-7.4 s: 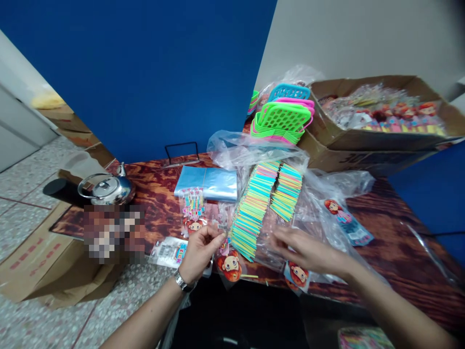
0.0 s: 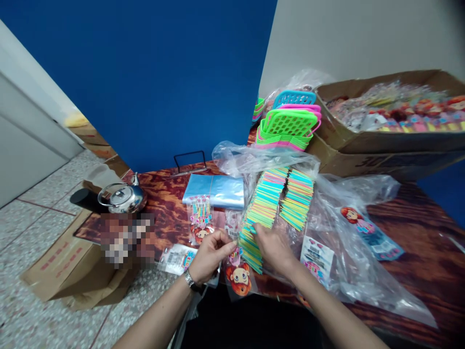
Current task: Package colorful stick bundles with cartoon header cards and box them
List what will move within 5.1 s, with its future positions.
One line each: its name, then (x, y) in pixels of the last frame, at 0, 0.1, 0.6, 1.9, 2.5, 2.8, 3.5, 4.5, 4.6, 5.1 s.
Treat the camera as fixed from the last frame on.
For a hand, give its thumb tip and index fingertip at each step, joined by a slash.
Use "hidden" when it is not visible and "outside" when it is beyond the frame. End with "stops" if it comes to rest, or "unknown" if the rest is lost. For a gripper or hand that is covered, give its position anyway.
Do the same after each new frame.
clear bag with cartoon girl card: (238, 271) (240, 272) (244, 270) (258, 289) (247, 282) (249, 284) (249, 282) (252, 279) (252, 279) (228, 257)
bundle of colorful sticks: (255, 231) (258, 232) (255, 237) (269, 230) (279, 238) (278, 244) (277, 245) (279, 243) (279, 244) (260, 277)
left hand: (237, 243)/(230, 249) (239, 243)/(232, 249) (239, 243)/(233, 248) (252, 255)/(251, 253) (243, 251)/(240, 252) (245, 254)/(241, 255) (248, 255)/(240, 258) (252, 255)/(240, 256) (252, 256)/(240, 257) (224, 236)/(215, 240)
right hand: (255, 234)/(253, 237) (255, 230)/(254, 237) (258, 238)/(255, 241) (263, 230)/(256, 229) (269, 238)/(262, 237) (268, 243)/(261, 239) (267, 243)/(261, 242) (269, 242)/(261, 240) (268, 242)/(261, 240) (271, 277)/(264, 277)

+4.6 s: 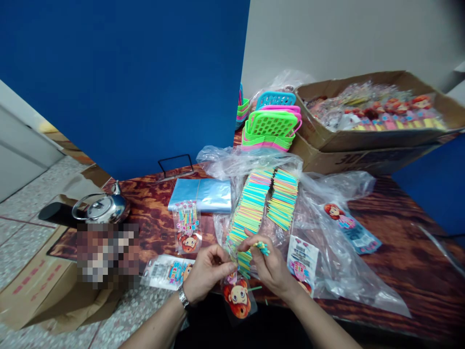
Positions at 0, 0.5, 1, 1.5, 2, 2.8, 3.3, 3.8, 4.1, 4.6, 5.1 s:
clear bag with cartoon girl card: (236, 289) (212, 267) (215, 276) (238, 276) (241, 276) (238, 255) (219, 236) (190, 229) stops
clear bag with cartoon girl card: (302, 266) (302, 266) (302, 266) (302, 266) (302, 266) (302, 266) (302, 266) (302, 266) (303, 277) (313, 281) (269, 278)
bundle of colorful sticks: (262, 249) (248, 282) (240, 292) (282, 236) (261, 237) (244, 247) (223, 232) (193, 216) (194, 218) (196, 225) (196, 225)
left hand: (236, 264)/(225, 265) (208, 245)/(199, 250) (210, 250)/(202, 254) (241, 260)/(234, 263) (243, 257)/(239, 261) (237, 253)/(245, 248) (214, 235)/(220, 234) (190, 215)/(186, 214) (187, 214)/(182, 209) (270, 252)/(270, 235) (269, 255)/(264, 258)
right hand: (252, 249)/(245, 246) (258, 282)/(251, 282) (255, 287)/(249, 292) (273, 231)/(269, 229) (257, 235)/(246, 233) (255, 256)/(248, 239) (259, 251)/(250, 233) (310, 251)/(307, 237) (308, 247)/(309, 248) (324, 243)/(315, 238) (283, 244)/(279, 243)

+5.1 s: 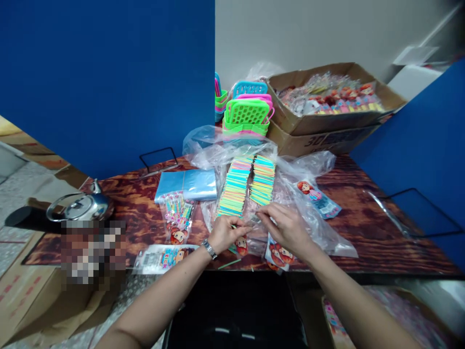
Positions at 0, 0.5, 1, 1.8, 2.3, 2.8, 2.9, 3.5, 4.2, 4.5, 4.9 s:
clear bag with cartoon girl card: (245, 234) (201, 234) (195, 236) (194, 232) (196, 232) (194, 233) (194, 232) (197, 235) (216, 233) (210, 232) (206, 230)
bundle of colorful sticks: hidden hidden hidden (228, 216) (228, 212) (226, 220) (227, 220) (226, 217) (243, 193) (234, 199) (222, 213)
left hand: (251, 227)/(247, 231) (205, 226)/(200, 230) (201, 226)/(198, 230) (203, 222)/(200, 227) (210, 221)/(208, 225) (202, 223)/(199, 228) (203, 223)/(199, 228) (206, 224)/(203, 230) (224, 229)/(220, 232) (226, 229)/(223, 231) (224, 226)/(220, 228)
right hand: (260, 214)/(257, 214) (230, 267)/(224, 264) (230, 231)/(226, 223) (231, 221)/(229, 223) (226, 215)/(228, 221) (234, 226)/(227, 224) (234, 225)/(228, 224) (230, 219)/(230, 221) (245, 185)/(238, 185) (233, 192)/(225, 196) (227, 210)/(220, 196)

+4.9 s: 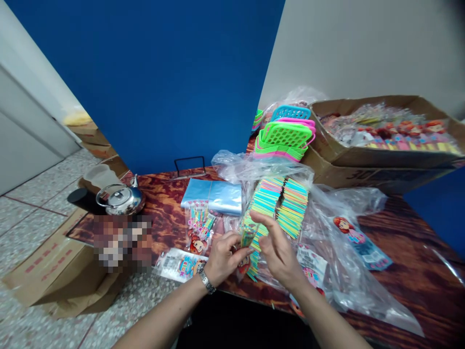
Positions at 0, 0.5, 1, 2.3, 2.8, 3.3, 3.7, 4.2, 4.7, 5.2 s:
clear bag with cartoon girl card: (246, 252) (243, 246) (206, 227) stops
clear bag with cartoon girl card: (312, 269) (312, 269) (312, 269) (294, 264) (239, 251) (229, 251) (230, 252) (232, 253) (250, 252) (234, 241)
bundle of colorful sticks: (255, 236) (245, 241) (209, 217) (199, 217) stops
left hand: (251, 248)/(246, 249) (246, 249)/(246, 245) (210, 224)/(209, 217) (280, 262)/(282, 265) (233, 242)/(226, 245) (226, 242)/(220, 247) (229, 242)/(222, 248) (228, 240)/(222, 246) (249, 236)/(242, 240) (226, 229)/(220, 234)
right hand: (261, 234)/(255, 216) (253, 246)/(247, 239) (275, 242)/(268, 223) (297, 244)/(295, 248) (258, 249)/(253, 241) (253, 250)/(250, 250) (253, 247)/(250, 248) (252, 245)/(247, 247) (244, 243)/(237, 250) (247, 249)/(245, 249)

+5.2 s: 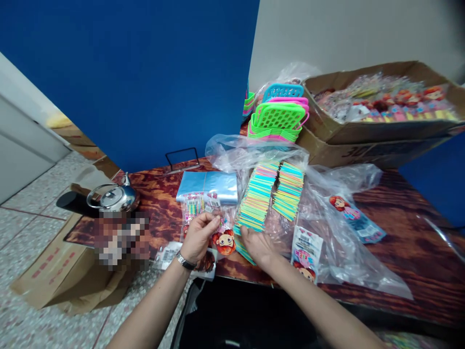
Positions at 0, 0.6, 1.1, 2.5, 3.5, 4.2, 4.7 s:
clear bag with cartoon girl card: (223, 232) (228, 240) (253, 265) (247, 245) (236, 234) (235, 230) (193, 218)
bundle of colorful sticks: (244, 233) (254, 225) (261, 223) (272, 214) (239, 229) (237, 227) (194, 208)
left hand: (220, 219)/(216, 224) (226, 226)/(222, 231) (248, 245)/(245, 247) (247, 239)/(244, 241) (238, 237)/(236, 239) (232, 236)/(230, 237) (196, 213)/(189, 203)
right hand: (245, 236)/(243, 236) (250, 221)/(249, 227) (253, 225)/(249, 227) (266, 213)/(252, 205) (245, 232)/(239, 229) (247, 231)/(239, 225) (300, 232)/(300, 221)

